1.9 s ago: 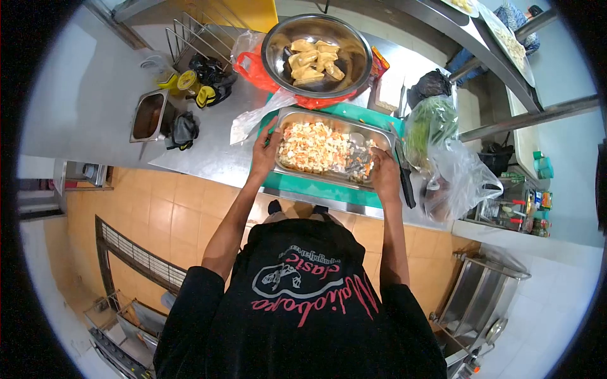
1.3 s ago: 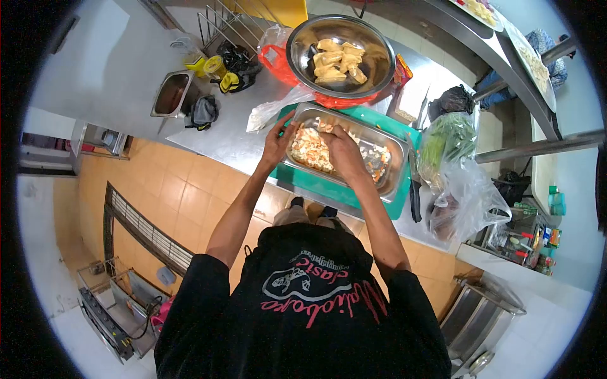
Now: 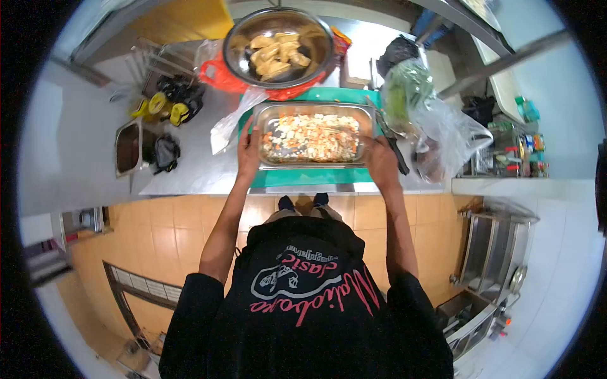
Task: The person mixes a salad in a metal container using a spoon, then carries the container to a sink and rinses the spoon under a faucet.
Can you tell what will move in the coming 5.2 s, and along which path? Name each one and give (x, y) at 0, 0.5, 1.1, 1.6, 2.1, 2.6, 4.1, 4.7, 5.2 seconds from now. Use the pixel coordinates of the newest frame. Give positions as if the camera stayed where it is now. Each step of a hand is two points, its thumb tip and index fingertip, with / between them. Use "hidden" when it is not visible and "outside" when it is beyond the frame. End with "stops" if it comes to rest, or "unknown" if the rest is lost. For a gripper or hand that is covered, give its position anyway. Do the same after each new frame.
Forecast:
metal spoon: (349, 133) (330, 142) (345, 130) (331, 129) (320, 142) (321, 125) (321, 127) (346, 131) (294, 133)
left hand: (257, 127)/(255, 116) (256, 126)/(260, 124) (256, 126)/(256, 125) (257, 126)/(255, 123) (259, 131)/(257, 128) stops
right hand: (366, 149)/(360, 137) (348, 157)/(338, 144) (359, 144)/(353, 133) (342, 135)/(336, 128) (343, 155)/(333, 145) (333, 136)/(326, 127) (333, 140)/(323, 129) (358, 141)/(350, 133) (318, 141)/(304, 131)

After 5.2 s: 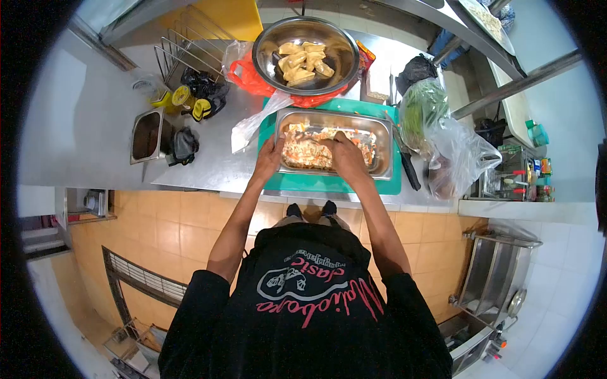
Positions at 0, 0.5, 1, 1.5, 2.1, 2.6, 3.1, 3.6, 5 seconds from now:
metal spoon: (315, 140) (355, 146) (354, 160) (322, 142) (311, 140) (313, 140) (320, 143) (339, 147) (326, 148)
right hand: (338, 150)/(324, 139) (374, 161)/(367, 152) (368, 165)/(361, 157) (340, 154)/(331, 142) (337, 156)/(328, 141) (341, 157)/(327, 143) (332, 154)/(318, 140) (358, 161)/(348, 149) (352, 159)/(343, 149)

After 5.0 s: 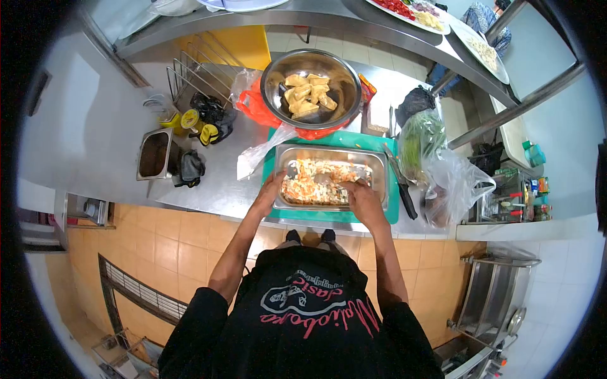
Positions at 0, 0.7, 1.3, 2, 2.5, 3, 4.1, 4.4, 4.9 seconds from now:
metal spoon: (328, 180) (343, 174) (343, 180) (334, 180) (341, 186) (343, 187) (336, 176) (333, 187) (307, 182)
right hand: (352, 191)/(344, 182) (361, 189)/(357, 177) (359, 193)/(353, 183) (347, 192)/(345, 181) (350, 192)/(348, 184) (352, 196)/(350, 186) (347, 186)/(344, 180) (345, 191)/(344, 186) (321, 194)/(317, 186)

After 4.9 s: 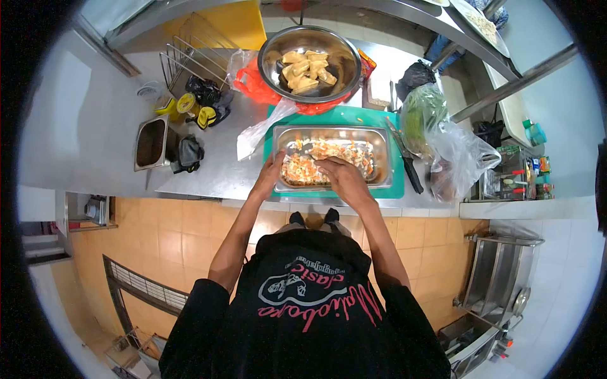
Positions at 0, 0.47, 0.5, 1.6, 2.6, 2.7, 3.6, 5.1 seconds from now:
metal spoon: (311, 156) (344, 160) (349, 159) (343, 157) (375, 176) (363, 177) (355, 146) (345, 149)
right hand: (326, 168)/(321, 160) (356, 165)/(353, 161) (360, 163)/(356, 159) (354, 162)/(349, 157) (391, 169)/(387, 172) (376, 169)/(371, 171) (366, 148)/(364, 144) (357, 155)/(354, 150)

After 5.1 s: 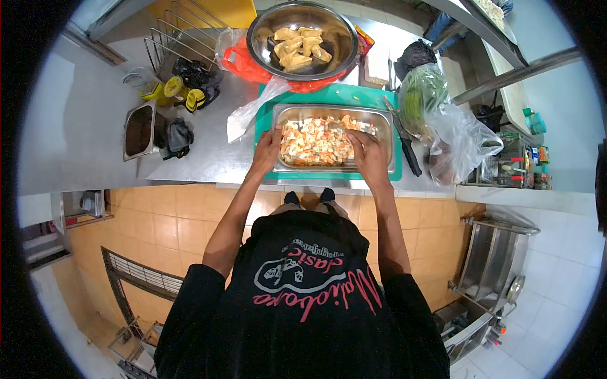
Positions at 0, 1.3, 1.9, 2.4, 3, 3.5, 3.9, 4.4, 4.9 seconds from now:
metal spoon: (340, 129) (341, 130) (358, 147) (325, 146) (307, 149) (321, 151) (347, 136) (338, 134) (379, 134)
right hand: (353, 135)/(350, 130) (349, 136)/(347, 131) (368, 146)/(364, 145) (336, 151)/(335, 148) (317, 153)/(310, 146) (332, 157)/(332, 152) (361, 142)/(358, 138) (354, 144)/(349, 138) (386, 138)/(383, 134)

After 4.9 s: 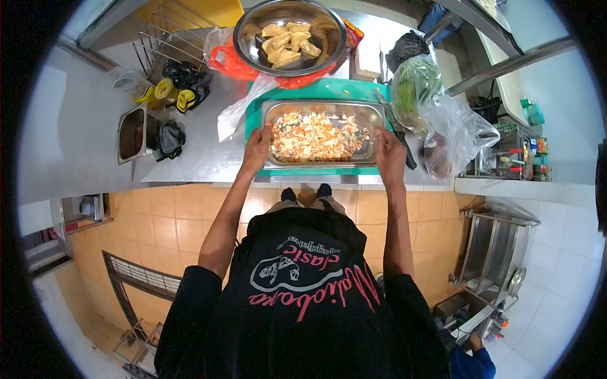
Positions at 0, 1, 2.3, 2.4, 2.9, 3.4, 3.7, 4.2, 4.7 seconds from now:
rectangular steel container of salad: (322, 134) (322, 132) (322, 133) (322, 133) (325, 136) (325, 139) (347, 147) (426, 203) (471, 235)
metal spoon: (370, 127) (367, 145) (307, 130) (291, 140) (335, 130) (349, 132) (380, 145) (467, 218) (497, 252)
left hand: (269, 122)/(265, 126) (267, 122)/(269, 127) (268, 123)/(268, 123) (269, 123)/(269, 124) (271, 128)/(269, 124) (270, 135)/(269, 123) (289, 133)/(289, 121) (391, 179)/(388, 160) (461, 211)/(460, 199)
right hand: (376, 131)/(375, 128) (379, 142)/(381, 142) (322, 130)/(319, 127) (306, 137)/(304, 136) (347, 138)/(345, 133) (359, 146)/(358, 140) (388, 167)/(387, 156) (464, 239)/(469, 230) (493, 265)/(495, 261)

